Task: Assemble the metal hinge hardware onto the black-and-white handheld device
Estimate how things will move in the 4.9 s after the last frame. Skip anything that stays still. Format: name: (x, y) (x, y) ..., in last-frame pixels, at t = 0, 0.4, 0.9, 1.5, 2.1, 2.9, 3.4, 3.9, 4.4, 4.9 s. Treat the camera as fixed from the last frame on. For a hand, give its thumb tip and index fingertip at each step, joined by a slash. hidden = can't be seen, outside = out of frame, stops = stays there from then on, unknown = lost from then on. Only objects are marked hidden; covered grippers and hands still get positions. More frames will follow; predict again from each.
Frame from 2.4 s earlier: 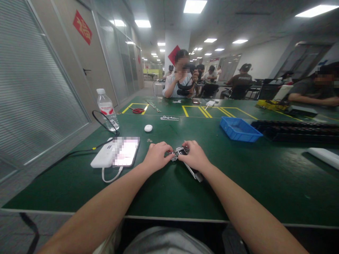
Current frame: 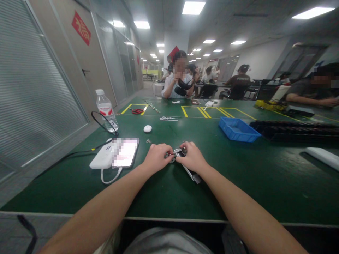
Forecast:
black-and-white handheld device: (187, 167) (187, 167) (187, 167) (191, 164) (233, 156) (306, 178) stops
metal hinge hardware: (172, 157) (172, 157) (171, 156) (174, 152) (218, 143) (276, 161) (275, 161) stops
left hand: (172, 157)/(172, 156) (173, 156)/(171, 155) (173, 157)/(172, 155) (173, 155)/(173, 145) (174, 163)/(177, 151) (175, 161)/(177, 155) stops
right hand: (177, 157)/(180, 149) (177, 157)/(180, 149) (178, 157)/(180, 149) (181, 154)/(184, 147) (224, 144)/(228, 144) (287, 163)/(290, 163) (302, 158)/(305, 161) (280, 154)/(279, 154) (272, 155)/(272, 158) (272, 157)/(272, 159)

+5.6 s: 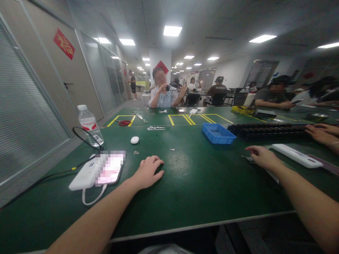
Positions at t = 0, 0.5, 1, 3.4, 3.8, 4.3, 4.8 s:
black-and-white handheld device: (271, 174) (269, 172) (268, 170) (245, 161) (179, 176) (166, 180) (167, 180)
left hand: (163, 172)/(164, 164) (163, 172)/(165, 165) (163, 172)/(165, 164) (163, 171)/(164, 164) (162, 161)/(164, 157) (162, 163)/(163, 163) (163, 166)/(163, 164)
right hand: (252, 153)/(246, 150) (242, 155)/(239, 153) (259, 164)/(269, 173) (236, 156)/(236, 158) (176, 171)/(181, 170) (166, 166)/(168, 168) (210, 152)/(177, 151)

